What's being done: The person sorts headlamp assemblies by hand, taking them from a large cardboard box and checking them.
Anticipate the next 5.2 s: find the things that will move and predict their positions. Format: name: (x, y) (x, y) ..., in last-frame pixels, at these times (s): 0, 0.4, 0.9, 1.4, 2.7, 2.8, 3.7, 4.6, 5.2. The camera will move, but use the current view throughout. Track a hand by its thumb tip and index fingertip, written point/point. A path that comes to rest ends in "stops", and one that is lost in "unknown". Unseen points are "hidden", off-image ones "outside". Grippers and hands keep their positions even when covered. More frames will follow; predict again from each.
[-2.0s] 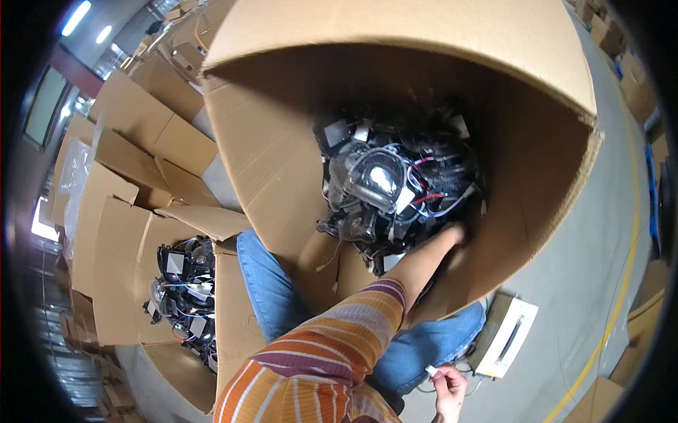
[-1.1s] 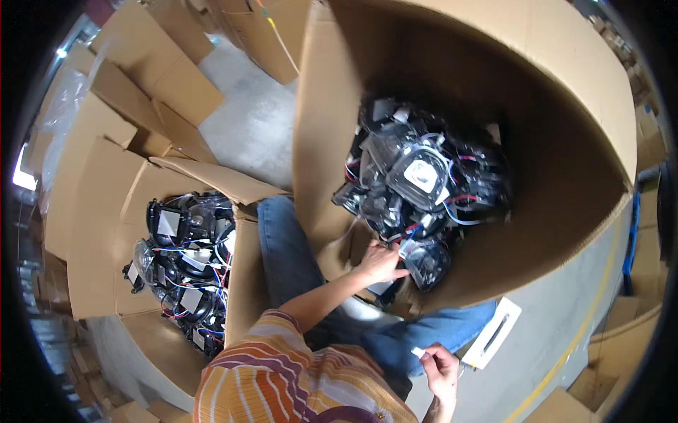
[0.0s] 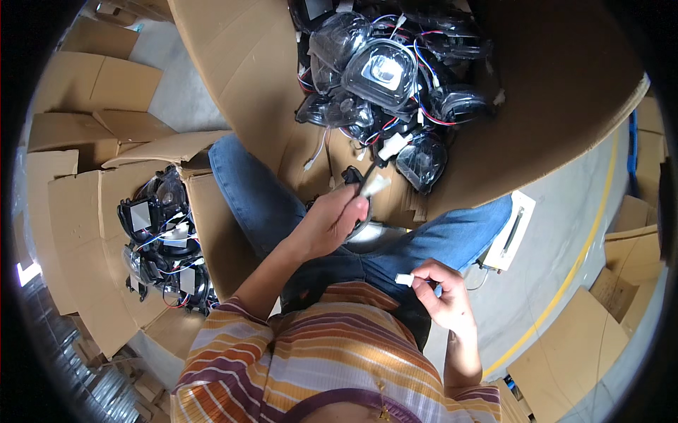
white test plug with wires: (404, 279) (424, 278) (416, 282) (423, 282) (428, 272) (422, 268) (398, 250) (398, 263) (446, 268)
black headlamp assembly with wires: (344, 211) (364, 204) (374, 221) (372, 219) (325, 203) (315, 202) (292, 198) (331, 204) (194, 226)
left hand: (359, 200)/(370, 198) (377, 257)/(384, 255) (390, 276)/(383, 286) (400, 275)/(387, 286) (378, 242)/(392, 233) (371, 241)/(386, 230) (325, 228)/(341, 227) (344, 245)/(352, 244) (88, 294)/(93, 273)
right hand: (415, 283)/(413, 281) (435, 281)/(434, 276) (432, 286)/(433, 280) (433, 289)/(437, 286) (444, 277)/(443, 281) (435, 271)/(433, 272) (410, 259)/(413, 260) (413, 269)/(417, 266) (456, 272)/(458, 272)

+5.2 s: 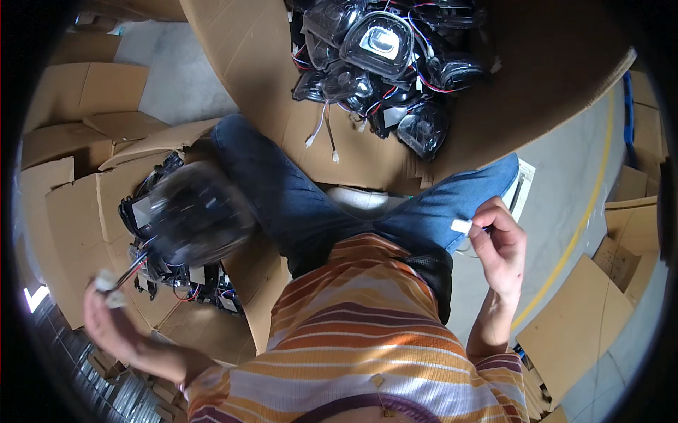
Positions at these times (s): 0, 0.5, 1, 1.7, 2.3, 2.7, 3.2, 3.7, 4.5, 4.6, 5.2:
white test plug with wires: (461, 226) (440, 226) (443, 222) (439, 222) (428, 231) (464, 249) (436, 220) (439, 211) (464, 227) (461, 227) (459, 230)
black headlamp assembly with wires: (199, 215) (141, 209) stops
black headlamp assembly with wires: (378, 43) (378, 43) (390, 62) (390, 77) (349, 140) (369, 155) (364, 167) (379, 163) (383, 153) (386, 159) (388, 157)
left hand: (98, 301)/(101, 278) (283, 96)/(283, 82) (400, 50)/(388, 37) (424, 65)/(423, 71) (394, 134)/(392, 116) (404, 198)/(420, 168) (403, 211)/(415, 182) (404, 218)/(414, 204) (392, 203)/(406, 197) (391, 206)/(404, 198) (400, 217)/(416, 217)
right hand: (471, 230)/(473, 229) (453, 233)/(453, 230) (454, 226)/(454, 224) (451, 227)/(452, 222) (441, 235)/(443, 231) (478, 254)/(480, 249) (453, 230)/(457, 222) (457, 218)/(459, 208) (478, 232)/(479, 222) (474, 231)/(476, 221) (470, 232)/(472, 225)

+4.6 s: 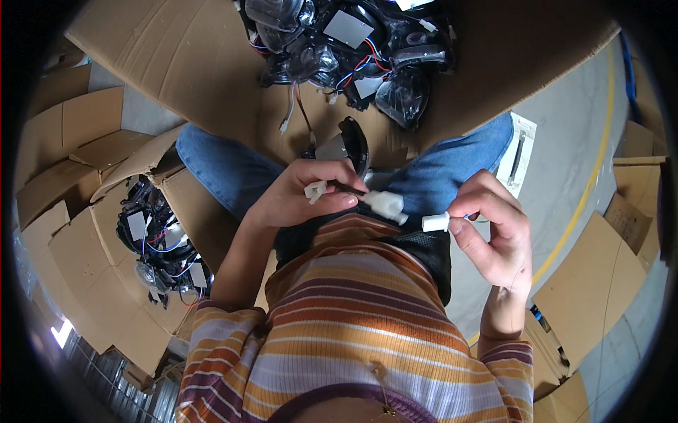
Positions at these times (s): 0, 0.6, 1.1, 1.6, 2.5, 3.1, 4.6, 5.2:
white test plug with wires: (435, 222) (431, 228) (417, 238) (462, 206) (440, 216) (413, 218) (433, 187) (447, 221)
black headlamp assembly with wires: (341, 148) (338, 147) (346, 166) (321, 166) (137, 228) stops
black headlamp assembly with wires: (347, 30) (347, 30) (347, 30) (347, 30) (344, 32) (325, 128) (333, 147) (338, 140)
left hand: (353, 201)/(367, 191) (359, 217)/(381, 213) (341, 235)/(328, 250) (254, 245)/(258, 246) (372, 57)/(370, 48) (327, 107)/(332, 104) (370, 195)/(392, 158) (365, 205)/(384, 190)
right hand: (454, 225)/(453, 215) (447, 229)/(447, 221) (440, 233)/(441, 225) (472, 210)/(473, 205) (453, 220)/(455, 214) (431, 220)/(432, 213) (446, 196)/(447, 196) (462, 225)/(463, 218)

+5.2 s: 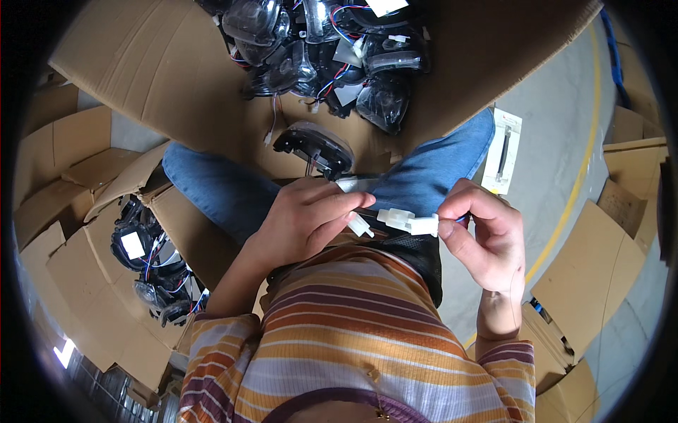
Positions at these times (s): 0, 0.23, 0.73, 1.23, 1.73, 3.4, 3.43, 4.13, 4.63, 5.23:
white test plug with wires: (425, 225) (422, 218) (440, 206) (424, 207) (429, 201) (409, 226) (414, 227) (414, 204) (447, 233) (427, 229)
black headlamp assembly with wires: (315, 151) (307, 154) (229, 229) (158, 283) stops
black headlamp assembly with wires: (387, 6) (387, 6) (387, 6) (387, 6) outside (332, 169) (330, 168) (342, 151) (315, 159) (315, 146)
left hand: (345, 214)/(362, 198) (348, 210)/(363, 191) (148, 318)/(139, 296) (252, 153)/(249, 133) (353, 1)/(360, 8) (359, 221)/(358, 222) (358, 221)/(358, 220) (371, 196)/(370, 196) (339, 221)/(354, 211) (336, 213)/(350, 196)
right hand: (441, 228)/(441, 221) (443, 223)/(445, 221) (454, 210)/(455, 209) (439, 209)/(439, 208) (444, 206)/(443, 202) (424, 227)/(426, 219) (426, 228)/(428, 220) (435, 214)/(439, 211) (461, 236)/(465, 228) (439, 232)/(439, 230)

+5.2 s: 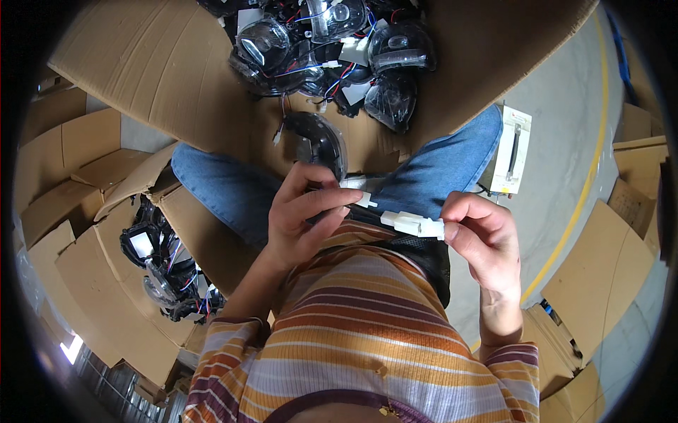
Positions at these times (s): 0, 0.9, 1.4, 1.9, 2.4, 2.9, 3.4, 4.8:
white test plug with wires: (431, 228) (414, 241) (410, 240) (424, 227) (371, 239) (394, 228) (374, 212) (382, 231)
black headlamp assembly with wires: (318, 145) (290, 169) (298, 166) (269, 181) hidden hidden hidden hidden
black headlamp assembly with wires: (265, 74) (265, 74) (265, 74) (265, 74) (265, 74) (261, 77) (262, 65) (311, 161)
left hand: (341, 212)/(354, 195) (324, 211)/(329, 202) (322, 216)/(327, 210) (223, 256)/(212, 245) (143, 251)/(129, 239) (294, 76)/(293, 71) (299, 85)/(297, 79) (357, 222)/(377, 189)
right hand: (444, 231)/(443, 229) (429, 245)/(431, 245) (425, 243)/(426, 241) (436, 229)/(436, 227) (392, 237)/(391, 231) (410, 230)/(407, 224) (392, 212)/(388, 208) (406, 235)/(404, 228)

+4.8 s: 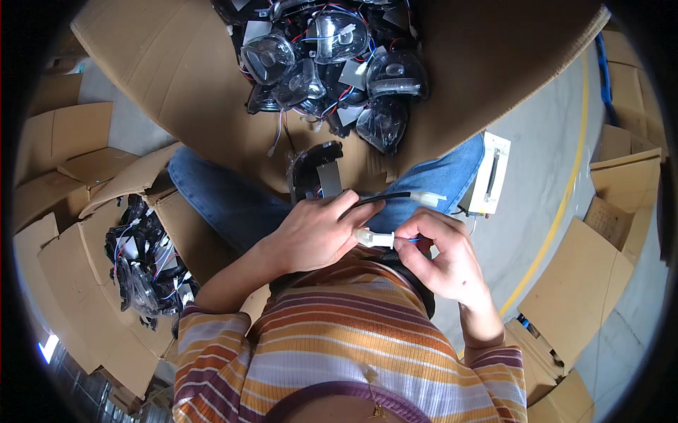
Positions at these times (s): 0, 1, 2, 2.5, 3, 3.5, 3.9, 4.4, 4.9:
white test plug with wires: (383, 240) (427, 240) (433, 212) (385, 225) (394, 211) (387, 195) (382, 205) (438, 238) (377, 235)
black headlamp assembly with wires: (317, 174) (317, 171) (281, 160) hidden hidden hidden hidden hidden hidden
black headlamp assembly with wires: (268, 58) (268, 58) (268, 58) (268, 58) (268, 58) (266, 66) (242, 79) (278, 173) (300, 183)
left hand: (355, 233)/(375, 203) (343, 220)/(355, 207) (180, 224)/(175, 204) (139, 239)/(122, 220) (306, 50)/(302, 31) (311, 60)/(305, 56) (281, 54)/(280, 47) (333, 179)/(341, 148) (344, 214)/(361, 169)
right hand: (404, 244)/(403, 237) (442, 244)/(439, 236) (438, 217)/(439, 217) (402, 225)/(401, 223) (406, 215)/(405, 213) (398, 197)/(395, 196) (397, 206)/(393, 206) (445, 244)/(444, 240) (398, 240)/(396, 235)

